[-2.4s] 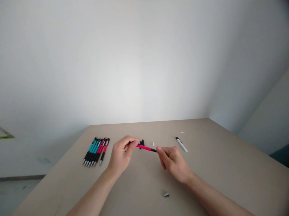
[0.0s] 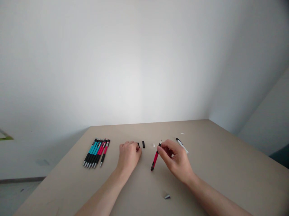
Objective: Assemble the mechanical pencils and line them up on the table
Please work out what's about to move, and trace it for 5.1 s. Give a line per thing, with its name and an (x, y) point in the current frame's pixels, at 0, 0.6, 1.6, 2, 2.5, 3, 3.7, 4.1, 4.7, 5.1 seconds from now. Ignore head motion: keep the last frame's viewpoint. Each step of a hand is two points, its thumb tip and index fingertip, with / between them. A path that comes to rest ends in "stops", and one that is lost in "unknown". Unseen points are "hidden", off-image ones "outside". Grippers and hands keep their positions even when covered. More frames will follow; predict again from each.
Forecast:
red mechanical pencil: (156, 157) (161, 155) (160, 151) (161, 153) (161, 153) (160, 152) (160, 152) (159, 152) stops
black rubber grip: (138, 145) (142, 142) (143, 145) (143, 146) (144, 146) (141, 144) (147, 147) (140, 143) stops
left hand: (139, 148)/(139, 153) (144, 146)/(140, 140) (141, 146)/(143, 145) (142, 147)/(141, 141) (143, 148)/(143, 145) (141, 147)/(139, 147) (148, 149)/(150, 149) (143, 145)/(142, 143) (144, 145)/(138, 142) (143, 145)/(138, 143)
right hand: (159, 148)/(162, 154) (160, 147)/(157, 145) (157, 151)/(150, 147) (158, 153)/(150, 148) (159, 154)/(150, 150) (159, 154)/(151, 149) (158, 152)/(150, 148) (158, 153)/(149, 149) (157, 154)/(149, 150) (156, 153)/(151, 151)

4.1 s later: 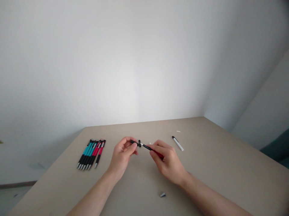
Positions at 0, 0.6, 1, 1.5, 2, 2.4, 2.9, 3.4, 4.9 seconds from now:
black rubber grip: (135, 143) (137, 144) (136, 144) (140, 147) (139, 145) (142, 148) (144, 150) (145, 151) (146, 152)
left hand: (138, 144)/(137, 142) (139, 144)/(133, 142) (137, 145)/(133, 143) (138, 144)/(134, 145) (134, 142)/(135, 144) (137, 145)/(137, 146) (140, 146)/(139, 148) (141, 149)/(141, 151) (142, 150)/(141, 152)

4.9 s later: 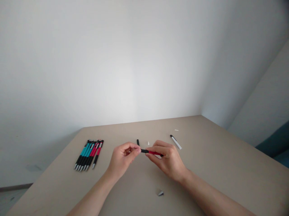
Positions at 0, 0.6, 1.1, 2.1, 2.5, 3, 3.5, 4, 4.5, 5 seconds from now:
red mechanical pencil: (150, 152) (153, 144) (159, 142) (164, 160) (162, 160) (149, 158) (154, 151) (154, 153) stops
black rubber grip: (144, 151) (146, 140) (154, 139) (156, 160) (154, 160) (143, 155) (147, 149) (147, 151) stops
silver cone tip: hidden hidden (169, 168) hidden hidden hidden (136, 150) (135, 148) (138, 152) (138, 150)
black pencil barrel: hidden hidden (126, 179) (149, 191) stops
left hand: (140, 149)/(140, 151) (128, 147)/(127, 152) (137, 155)/(136, 160) (138, 168)/(136, 170) (139, 166)/(136, 170) (149, 169)/(147, 171) (142, 151)/(141, 153) (140, 150)/(140, 149) (143, 154)/(143, 152) (140, 150)/(139, 156)
right hand: (148, 153)/(144, 152) (153, 145)/(149, 144) (158, 145)/(159, 148) (169, 166)/(172, 168) (167, 165)/(169, 166) (147, 164)/(151, 168) (152, 150)/(154, 160) (152, 152)/(156, 162) (152, 155)/(152, 156) (152, 154)/(153, 157)

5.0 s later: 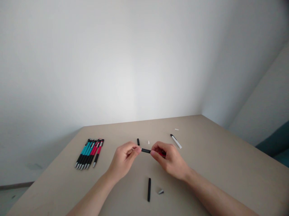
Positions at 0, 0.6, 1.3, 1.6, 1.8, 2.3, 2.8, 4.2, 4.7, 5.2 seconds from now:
left hand: (140, 149)/(140, 155) (139, 149)/(141, 149) (137, 148)/(139, 149) (139, 149)/(140, 149) (139, 150)/(141, 151) (139, 149)/(139, 152) (140, 149)/(137, 155) (124, 143)/(120, 140) (126, 148)/(116, 146) (121, 144)/(121, 141)
right hand: (153, 154)/(153, 156) (153, 155)/(152, 153) (151, 154)/(149, 152) (152, 152)/(151, 156) (153, 153)/(155, 159) (151, 153)/(152, 158) (149, 156)/(150, 159) (152, 152)/(158, 163) (152, 152)/(157, 163) (153, 154)/(156, 163)

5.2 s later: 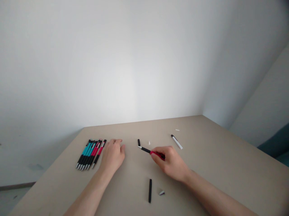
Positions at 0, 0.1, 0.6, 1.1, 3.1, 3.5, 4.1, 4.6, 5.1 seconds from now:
red mechanical pencil: (152, 152) (152, 153) (148, 156) (144, 154) (104, 147) stops
black rubber grip: (146, 150) (145, 151) (140, 156) hidden hidden hidden hidden hidden hidden
left hand: (122, 145)/(122, 142) (121, 145)/(127, 140) (140, 156)/(144, 157) (143, 156)/(141, 160) (103, 149)/(99, 150) unknown
right hand: (153, 155)/(156, 163) (155, 156)/(155, 164) (152, 158)/(149, 152) (152, 152)/(148, 146) (155, 154)/(150, 156) (155, 154)/(150, 156) (155, 155)/(150, 157) (155, 154)/(150, 157) (156, 153)/(151, 155)

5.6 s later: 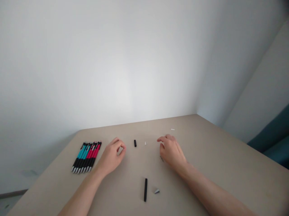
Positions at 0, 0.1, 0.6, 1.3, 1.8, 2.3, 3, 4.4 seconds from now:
white pencil barrel: (158, 144) (155, 144) (141, 147) (130, 156) (130, 157) (130, 158) (130, 159) (129, 155)
small metal spring: (162, 160) (162, 160) (162, 160) (162, 160) (153, 157) (150, 158) (147, 161) (147, 163)
left hand: (123, 148)/(123, 151) (129, 153)/(130, 157) (134, 159)/(139, 145) (130, 156)/(131, 161) (131, 158)/(131, 163) (132, 158)/(132, 163) (135, 160)/(133, 165) (135, 155)/(135, 159)
right hand: (164, 145)/(159, 142) (170, 146)/(165, 138) (151, 148)/(144, 143) (164, 149)/(159, 148) (157, 157)/(152, 158) (153, 158)/(151, 160) (150, 160)/(148, 162) (153, 148)/(150, 150)

